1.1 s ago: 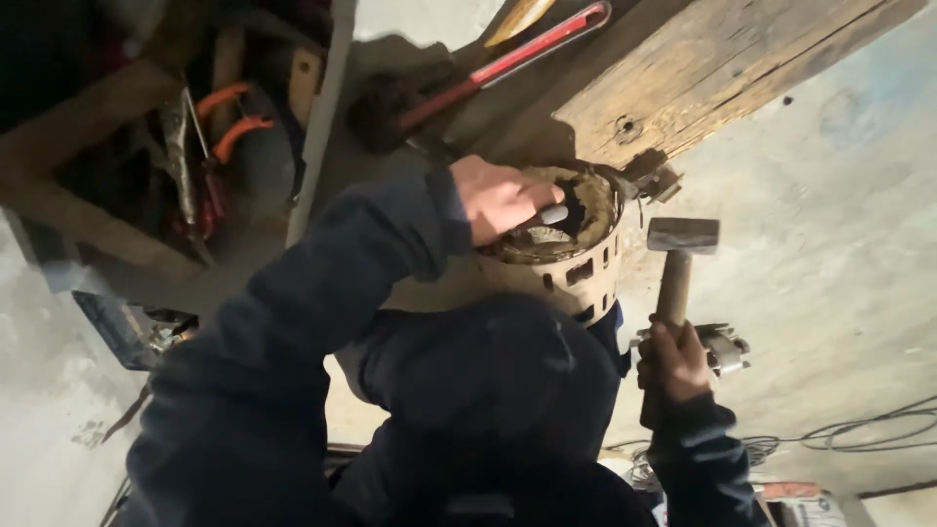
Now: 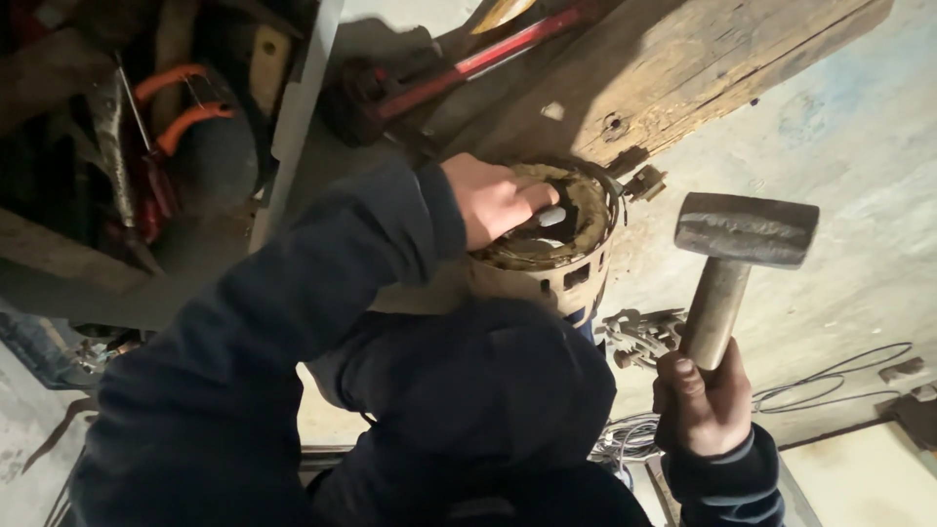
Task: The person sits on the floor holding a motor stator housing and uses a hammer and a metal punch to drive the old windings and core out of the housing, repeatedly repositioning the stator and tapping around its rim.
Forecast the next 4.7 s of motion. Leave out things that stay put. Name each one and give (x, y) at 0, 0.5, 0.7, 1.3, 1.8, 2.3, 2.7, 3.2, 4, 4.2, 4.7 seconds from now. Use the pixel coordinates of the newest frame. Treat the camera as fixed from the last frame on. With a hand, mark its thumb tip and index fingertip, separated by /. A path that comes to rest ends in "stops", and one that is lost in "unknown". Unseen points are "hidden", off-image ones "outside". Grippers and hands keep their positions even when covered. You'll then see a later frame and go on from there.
wooden-handled club hammer: (731, 269) (675, 278) (619, 263) (694, 257) (674, 255) (622, 273) (683, 254) (616, 267) (925, 342) (771, 298) (643, 266)
steel punch: (545, 218) (540, 216) (540, 217) (538, 221) (538, 219) (525, 201) (515, 185) (515, 192) (515, 201) (519, 186) (521, 184)
left hand: (518, 212)/(554, 187) (536, 199)/(538, 199) (525, 203)/(547, 192) (520, 212)/(548, 196) (514, 206)/(548, 191) (512, 209)/(549, 194) (509, 202)/(534, 175) (511, 204)/(549, 185) (489, 198)/(532, 187) (485, 191)/(528, 177) (482, 177)/(518, 159)
right hand: (681, 362)/(684, 331) (646, 362)/(664, 332) (623, 350)/(647, 307) (659, 352)/(677, 335) (651, 351)/(671, 324) (624, 360)/(649, 317) (653, 353)/(672, 328) (623, 353)/(650, 309) (765, 438)/(782, 407) (651, 362)/(648, 349) (610, 365)/(616, 350)

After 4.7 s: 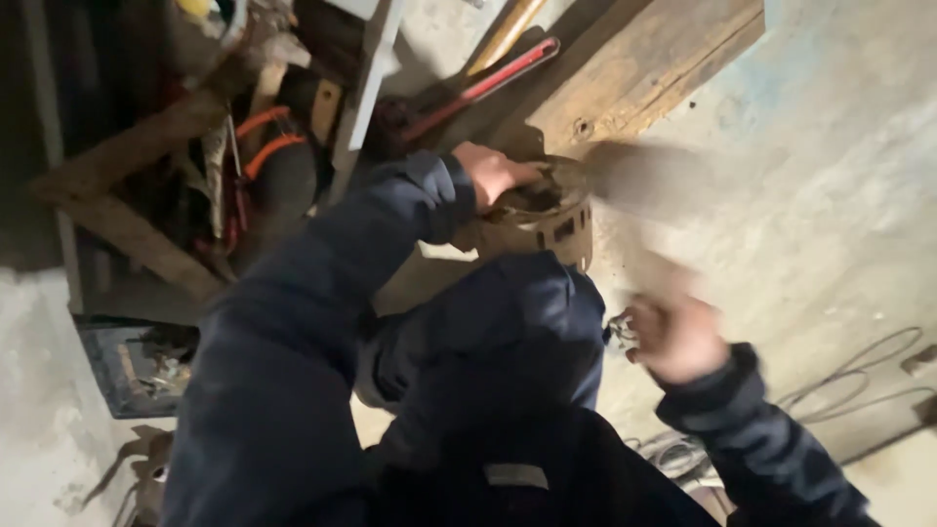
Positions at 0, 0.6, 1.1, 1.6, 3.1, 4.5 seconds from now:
wooden-handled club hammer: (653, 220) (642, 198) (666, 201) (760, 163) (668, 231) (666, 200)
steel punch: (541, 185) (543, 183) (541, 182) hidden (494, 73) (533, 144)
left hand: (507, 186)/(536, 170) (509, 189)/(548, 161) (508, 185)/(543, 174) (514, 185)/(549, 178) (506, 85)/(509, 74) (532, 147)/(539, 134)
right hand: (641, 310)/(643, 296) (654, 293)/(670, 256) (676, 312)/(710, 274) (755, 294)/(743, 280) (651, 262)/(639, 267) (658, 248)/(654, 252)

